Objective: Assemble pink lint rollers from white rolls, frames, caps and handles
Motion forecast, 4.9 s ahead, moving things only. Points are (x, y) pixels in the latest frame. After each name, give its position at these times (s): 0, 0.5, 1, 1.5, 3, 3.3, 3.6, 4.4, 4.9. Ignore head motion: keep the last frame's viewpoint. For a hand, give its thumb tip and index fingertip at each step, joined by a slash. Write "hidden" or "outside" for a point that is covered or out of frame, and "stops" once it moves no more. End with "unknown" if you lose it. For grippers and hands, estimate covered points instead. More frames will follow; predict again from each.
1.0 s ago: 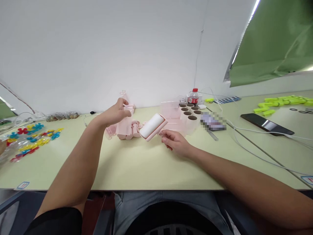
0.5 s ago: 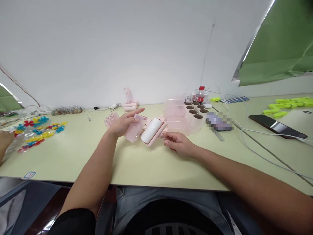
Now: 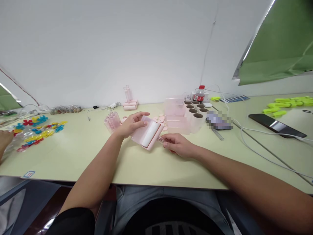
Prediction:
pink lint roller with handle: (153, 135) (154, 136) (158, 128) (168, 120) (174, 117) (160, 112) (133, 101) (128, 109) (128, 109)
translucent pink roller cover: (143, 131) (148, 134) (156, 125) (169, 113) (174, 112) (161, 116) (134, 105) (128, 111) (128, 111)
left hand: (148, 123)/(150, 115) (155, 127)/(156, 120) (153, 118)/(153, 111) (179, 157)/(172, 154) (174, 145)/(169, 145) (145, 70)/(140, 75) (128, 71)/(125, 72) (123, 90)/(122, 89) (124, 93)/(122, 88)
right hand: (162, 145)/(160, 145) (163, 144)/(160, 145) (162, 138)/(164, 138) (167, 128)/(166, 130) (175, 121)/(169, 129) (162, 145)/(157, 139) (160, 147)/(157, 144) (160, 150)/(157, 147) (160, 150)/(158, 148)

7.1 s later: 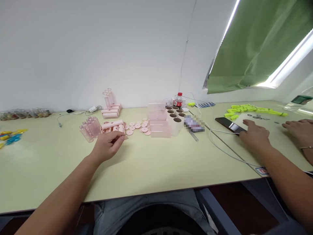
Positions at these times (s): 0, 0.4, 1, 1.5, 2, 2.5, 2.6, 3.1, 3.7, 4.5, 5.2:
white adhesive roll: (177, 127) (177, 127) (177, 127) (177, 127) (177, 127) (177, 127) (177, 127) (176, 126) (163, 127) (163, 124) (156, 128)
left hand: (123, 138)/(126, 138) (124, 138)/(126, 138) (124, 138)/(127, 140) (125, 139)/(127, 140) (130, 144)/(130, 148) (141, 148)/(141, 150) (141, 148)/(141, 147) (148, 137)/(148, 138) (141, 146)/(139, 148) (145, 127)/(137, 130) (147, 126)/(143, 122)
right hand: (239, 132)/(242, 122) (203, 124)/(196, 114) (200, 126)/(196, 116) (200, 122)/(198, 112) (189, 120)/(185, 117) (187, 112)/(181, 112) (186, 117)/(180, 116) (179, 127)/(176, 125) (164, 121)/(166, 123) (168, 120)/(170, 119) (160, 130)/(164, 127)

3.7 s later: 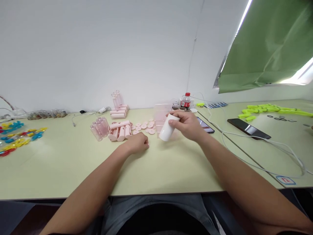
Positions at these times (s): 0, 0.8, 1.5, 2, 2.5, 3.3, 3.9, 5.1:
white adhesive roll: (168, 128) (168, 125) (162, 129) (161, 136) (164, 145) (165, 137) (164, 135) (164, 126)
round pink end cap: hidden (149, 129) (150, 126) (152, 128) (156, 134) (163, 125) hidden (175, 121)
round pink end cap: hidden hidden hidden hidden hidden hidden (152, 139) (153, 129)
left hand: (147, 146)/(145, 148) (150, 127)/(143, 130) (152, 126)/(149, 122) (154, 128)/(150, 128) (156, 130)/(157, 135) (155, 140)/(155, 134) (154, 144)/(154, 139) (157, 133)/(151, 125)
right hand: (170, 122)/(171, 124) (174, 121)/(176, 120) (166, 131)/(170, 128) (162, 138)/(162, 129) (160, 142)/(156, 126) (164, 133)/(163, 127) (164, 131)/(165, 125) (170, 123)/(175, 122)

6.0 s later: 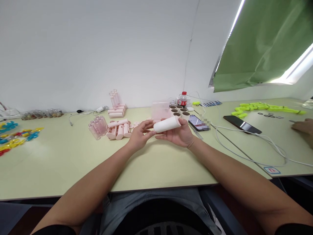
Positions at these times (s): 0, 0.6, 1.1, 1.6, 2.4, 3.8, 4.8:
white adhesive roll: (167, 125) (161, 130) (159, 134) (159, 132) (162, 132) (159, 145) (154, 147)
round pink end cap: (179, 121) (169, 128) (166, 132) (167, 130) (171, 123) (164, 137) hidden
round pink end cap: (155, 129) (152, 132) (150, 135) (150, 134) (152, 141) hidden hidden
pink roller frame: (118, 123) (122, 121) (124, 122) (124, 113) (153, 124) (155, 137) (152, 135)
left hand: (156, 132)/(154, 122) (120, 124)/(123, 120) (121, 125)/(125, 123) (121, 117)/(124, 113) (153, 129)/(150, 116) (161, 142)/(161, 135) (159, 137)/(158, 134)
right hand: (178, 117)/(161, 120) (169, 126)/(159, 125) (166, 130)/(157, 129) (167, 128)/(157, 128) (171, 118)/(152, 130) (160, 134)/(150, 142) (157, 130)/(147, 141)

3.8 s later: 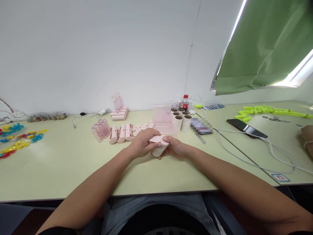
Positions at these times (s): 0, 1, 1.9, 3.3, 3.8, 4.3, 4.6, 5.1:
white adhesive roll: (160, 148) (155, 150) (156, 146) (155, 145) (156, 144) (154, 141) (151, 143) (151, 143)
pink roller frame: (156, 140) (153, 138) (152, 141) (150, 145) (151, 145) (150, 148) (150, 150) (152, 149)
left hand: (162, 145)/(162, 138) (161, 140)/(159, 137) (155, 133)/(158, 131) (152, 128)/(154, 130) (150, 127)/(153, 126) (135, 122)/(136, 123) (132, 124)/(131, 124) (135, 122)/(135, 121)
right hand: (161, 137)/(152, 145) (158, 132)/(148, 143) (161, 131)/(148, 145) (158, 135)/(152, 148) (153, 146)/(151, 145) (155, 150)/(152, 140) (157, 148)/(154, 141) (159, 140)/(157, 138)

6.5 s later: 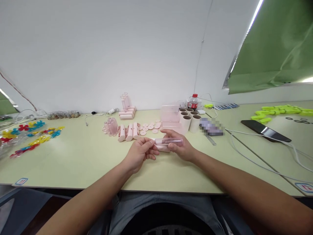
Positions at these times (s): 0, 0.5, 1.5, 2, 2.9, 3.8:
translucent pink handle: (169, 141) (168, 138) (171, 135) (165, 137) (166, 141) (163, 144)
pink handle cap with loop: hidden (102, 128) (136, 131) (161, 132) (162, 139) (160, 138)
left hand: (158, 142)/(155, 146) (101, 128)/(103, 125) (138, 130)/(130, 137) (161, 130)/(157, 134) (161, 142)/(164, 138) (157, 144)/(160, 137)
right hand: (167, 145)/(160, 132) (168, 135)/(166, 136) (172, 129)/(172, 133) (164, 140)/(164, 139) (163, 144)/(163, 139) (163, 144)/(161, 146)

